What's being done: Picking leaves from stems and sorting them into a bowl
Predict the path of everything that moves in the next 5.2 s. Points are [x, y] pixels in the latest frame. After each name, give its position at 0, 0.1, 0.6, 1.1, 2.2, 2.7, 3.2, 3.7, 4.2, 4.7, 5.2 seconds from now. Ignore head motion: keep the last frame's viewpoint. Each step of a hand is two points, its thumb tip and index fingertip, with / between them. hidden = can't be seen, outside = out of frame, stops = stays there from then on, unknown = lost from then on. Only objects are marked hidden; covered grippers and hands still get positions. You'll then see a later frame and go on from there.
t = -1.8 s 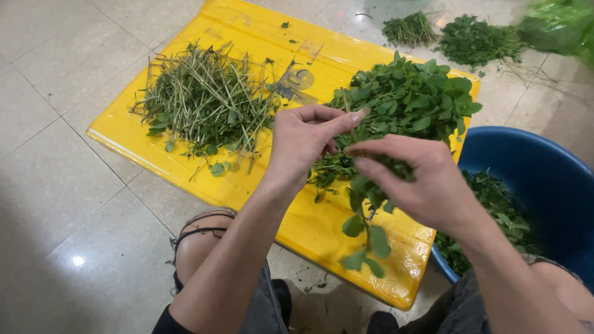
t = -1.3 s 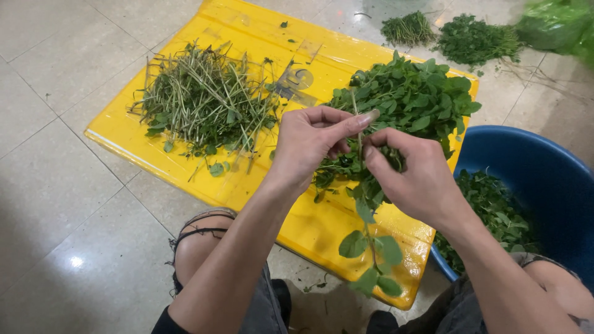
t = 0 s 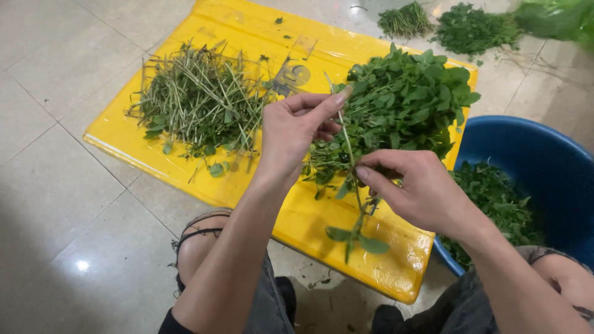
mint sprig: [354, 167] [356, 169] [364, 146] [366, 146] [349, 108] [328, 91] [331, 90] [333, 89] [366, 101] [364, 106] [340, 94]
handful of picked mint leaves: hidden hidden hidden hidden hidden hidden [413, 156] [438, 144] [415, 152] [409, 162] [410, 154]
left hand: [339, 99]/[337, 104] [339, 99]/[339, 104] [371, 131]/[360, 123] [373, 126]/[364, 120] [351, 112]/[349, 112] [334, 95]/[336, 96] [341, 98]/[340, 98] [352, 108]/[350, 101] [369, 129]/[372, 119] [371, 125]/[366, 118] [370, 124]/[364, 118]
right hand: [366, 176]/[358, 169] [368, 174]/[361, 170] [389, 149]/[376, 146] [383, 152]/[373, 149] [375, 170]/[380, 174] [407, 131]/[397, 139] [394, 156]/[387, 150] [415, 132]/[403, 117] [396, 151]/[388, 151] [383, 162]/[379, 158] [387, 149]/[382, 143]

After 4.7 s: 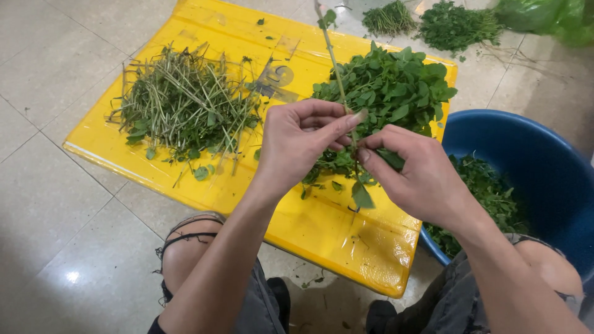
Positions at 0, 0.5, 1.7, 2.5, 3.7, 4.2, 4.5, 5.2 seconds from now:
mint sprig: [345, 104] [322, 93] hidden hidden hidden hidden hidden hidden
mint sprig: hidden hidden hidden [382, 125] [340, 173] [344, 120] [345, 125] [317, 91]
handful of picked mint leaves: [392, 159] [392, 151] [411, 149] [428, 145] [441, 135] [387, 156] [377, 165] [383, 158]
left hand: [353, 123]/[348, 117] [352, 122]/[346, 117] [289, 120]/[289, 122] [297, 123]/[298, 115] [347, 141]/[348, 142] [350, 126]/[340, 124] [351, 125]/[342, 123] [331, 100]/[327, 102]
right hand: [367, 159]/[363, 155] [370, 146]/[365, 141] [393, 159]/[392, 150] [397, 148]/[397, 137] [419, 132]/[411, 137] [369, 155]/[360, 153] [357, 165]/[347, 158] [364, 153]/[353, 151]

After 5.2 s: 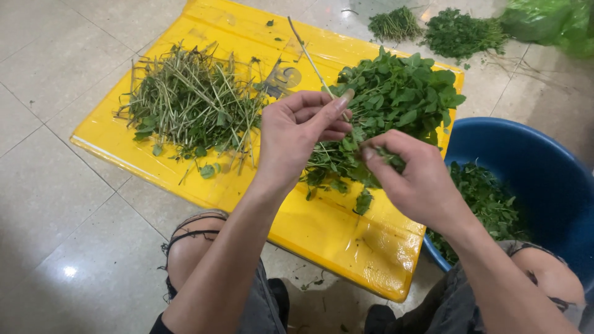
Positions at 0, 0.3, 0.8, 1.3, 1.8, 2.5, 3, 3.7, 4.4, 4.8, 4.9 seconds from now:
mint sprig: hidden hidden hidden [388, 150] [370, 179] [364, 167] [344, 155] [355, 120] [350, 107] [326, 78] [293, 63]
handful of picked mint leaves: [392, 161] [405, 149] [415, 151] [425, 153] [406, 161] [398, 155] [385, 174] [405, 147] stops
left hand: [344, 101]/[338, 102] [347, 97]/[340, 97] [237, 126]/[228, 131] [351, 130]/[352, 120] [370, 141]/[372, 134] [368, 136]/[367, 131] [340, 110]/[338, 109] [361, 129]/[352, 126] [354, 123]/[351, 118] [343, 109]/[338, 104] [319, 97]/[311, 91]
right hand: [373, 155]/[362, 153] [389, 136]/[370, 148] [389, 182]/[393, 173] [395, 159]/[392, 156] [381, 165]/[373, 159] [373, 161]/[365, 152] [358, 186]/[355, 188] [389, 140]/[377, 144] [390, 141]/[381, 143] [388, 143]/[379, 146] [391, 136]/[381, 142]

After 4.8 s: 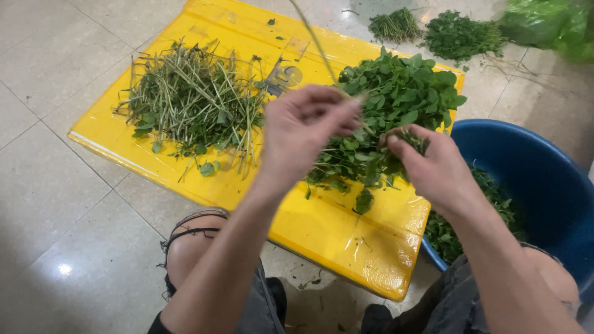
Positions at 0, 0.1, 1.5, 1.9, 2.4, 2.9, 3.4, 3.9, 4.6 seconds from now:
mint sprig: [332, 76] [299, 61] hidden hidden hidden hidden hidden hidden hidden
mint sprig: hidden hidden [344, 150] [357, 179] [354, 187] [343, 161] [356, 141] [355, 132] [337, 96]
handful of picked mint leaves: [405, 148] [408, 147] [415, 139] [387, 151] [393, 155] [399, 158] [389, 160] [396, 156] [398, 155]
left hand: [349, 108]/[344, 103] [324, 94]/[317, 89] [335, 103]/[333, 105] [366, 129]/[357, 124] [366, 136]/[366, 131] [338, 101]/[341, 111] [358, 133]/[362, 127] [366, 134]/[356, 121] [358, 110]/[349, 106]
right hand: [392, 142]/[383, 145] [396, 135]/[385, 142] [386, 132]/[379, 118] [351, 153]/[355, 140] [372, 160]/[365, 160] [373, 159]/[361, 153] [369, 163]/[362, 158] [383, 147]/[368, 153] [377, 156]/[363, 154]

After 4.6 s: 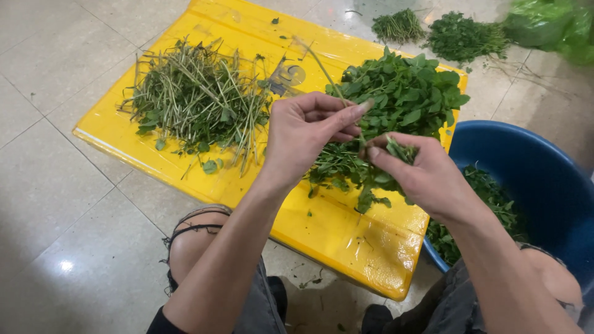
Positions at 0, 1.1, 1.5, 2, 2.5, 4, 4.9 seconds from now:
mint sprig: hidden [350, 141] [373, 130] [373, 129] [374, 117] [369, 136] [368, 144]
handful of picked mint leaves: [399, 154] [403, 142] [430, 136] [427, 135] [438, 133] [409, 152] [405, 152]
left hand: [360, 109]/[351, 106] [306, 103]/[311, 104] [358, 112]/[351, 123] [350, 109]/[352, 141] [339, 91]/[333, 109] [365, 127]/[362, 127] [371, 131]/[363, 132]
right hand: [379, 155]/[364, 154] [371, 151]/[371, 135] [398, 136]/[395, 126] [394, 137]/[392, 126] [406, 124]/[399, 109] [379, 159]/[379, 155] [386, 153]/[373, 150]

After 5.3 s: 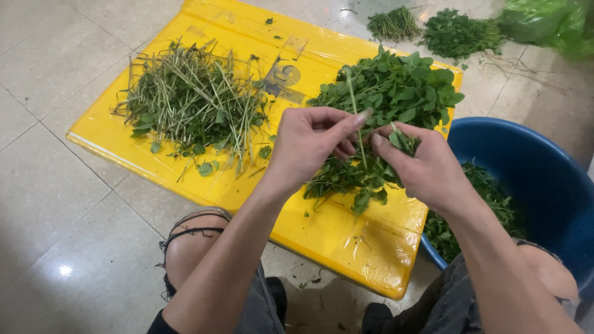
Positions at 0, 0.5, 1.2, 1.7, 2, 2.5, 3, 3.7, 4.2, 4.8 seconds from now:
mint sprig: hidden hidden [372, 171] [381, 127] [365, 133] [352, 152] [354, 166] [364, 170] [366, 168] [369, 173]
handful of picked mint leaves: [401, 144] [517, 152] hidden hidden hidden hidden hidden hidden hidden hidden
left hand: [360, 120]/[356, 124] [257, 72]/[256, 74] [286, 109]/[282, 120] [305, 95]/[309, 105] [295, 86]/[306, 96] [321, 87]/[311, 80] [351, 100]/[343, 102] [356, 111]/[353, 106] [353, 105]/[352, 104] [349, 105]/[350, 103]
right hand: [380, 150]/[369, 151] [510, 117]/[505, 117] [379, 174]/[383, 170] [374, 121]/[377, 116] [365, 137]/[369, 125] [354, 157]/[352, 144] [350, 126]/[357, 116] [387, 110]/[374, 106] [370, 131]/[367, 127] [364, 141]/[361, 136]

